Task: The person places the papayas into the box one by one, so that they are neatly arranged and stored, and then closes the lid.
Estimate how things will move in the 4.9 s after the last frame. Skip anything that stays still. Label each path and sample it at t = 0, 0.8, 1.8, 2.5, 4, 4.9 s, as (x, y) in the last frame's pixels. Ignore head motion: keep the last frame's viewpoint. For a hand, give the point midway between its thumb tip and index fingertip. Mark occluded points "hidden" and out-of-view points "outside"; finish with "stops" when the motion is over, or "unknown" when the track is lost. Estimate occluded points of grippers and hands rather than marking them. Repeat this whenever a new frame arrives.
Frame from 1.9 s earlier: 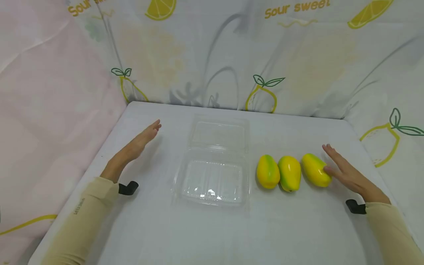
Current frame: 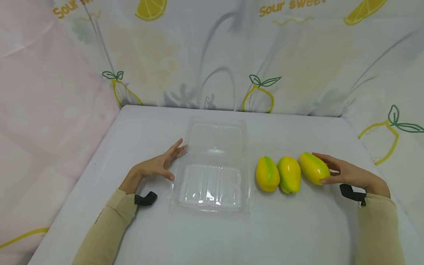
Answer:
yellow-green papaya: (314, 169) (316, 157) (310, 154) (303, 155) (276, 167) (254, 177)
right hand: (314, 168) (317, 157) (310, 155) (303, 156) (276, 168) (253, 178)

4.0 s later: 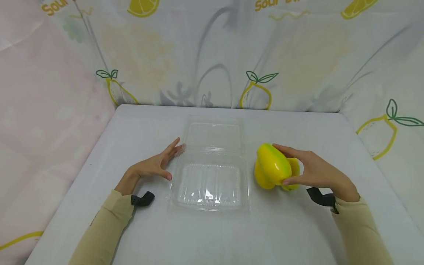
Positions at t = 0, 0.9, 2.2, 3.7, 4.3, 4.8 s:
yellow-green papaya: (274, 164) (253, 175) (233, 184) stops
right hand: (274, 165) (252, 176) (230, 186) (231, 189) (233, 186) (252, 170)

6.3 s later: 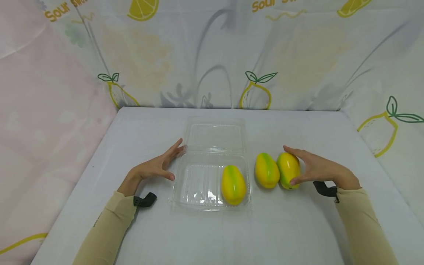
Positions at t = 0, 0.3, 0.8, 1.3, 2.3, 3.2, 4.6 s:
yellow-green papaya: (289, 170) (289, 170) (288, 170) (290, 167) (289, 160) (285, 158) (253, 160)
right hand: (284, 166) (284, 165) (285, 167) (287, 165) (286, 158) (285, 155) (252, 156)

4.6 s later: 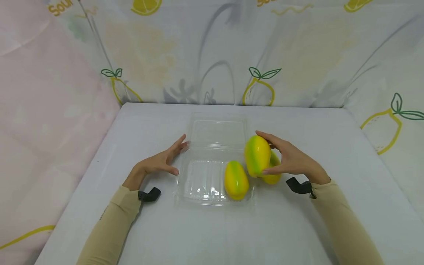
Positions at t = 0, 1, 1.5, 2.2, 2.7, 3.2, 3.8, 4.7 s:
yellow-green papaya: (257, 156) (217, 160) (212, 171) (210, 179) (211, 178) (201, 178) stops
right hand: (256, 153) (217, 160) (210, 169) (208, 178) (208, 178) (209, 175) (212, 172) (266, 151)

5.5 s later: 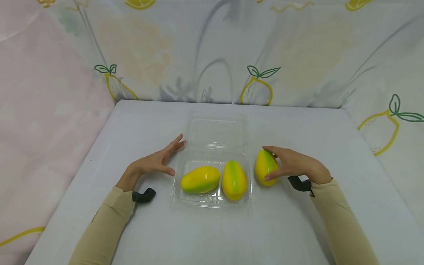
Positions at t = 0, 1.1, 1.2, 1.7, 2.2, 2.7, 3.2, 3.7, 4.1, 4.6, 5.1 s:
yellow-green papaya: (266, 168) (271, 156) (268, 155) (235, 155) (211, 170) (218, 175) (213, 174) stops
right hand: (261, 163) (266, 152) (264, 151) (230, 154) (205, 166) (211, 172) (206, 172) (205, 168) (205, 169) (206, 169) (205, 177)

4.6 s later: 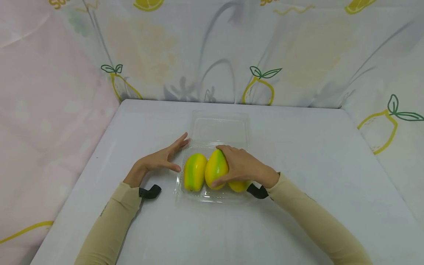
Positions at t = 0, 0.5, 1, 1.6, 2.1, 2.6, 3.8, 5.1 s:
right hand: (211, 166) (210, 173) (211, 176) (210, 171) (225, 160) (253, 153) (247, 156) (247, 156)

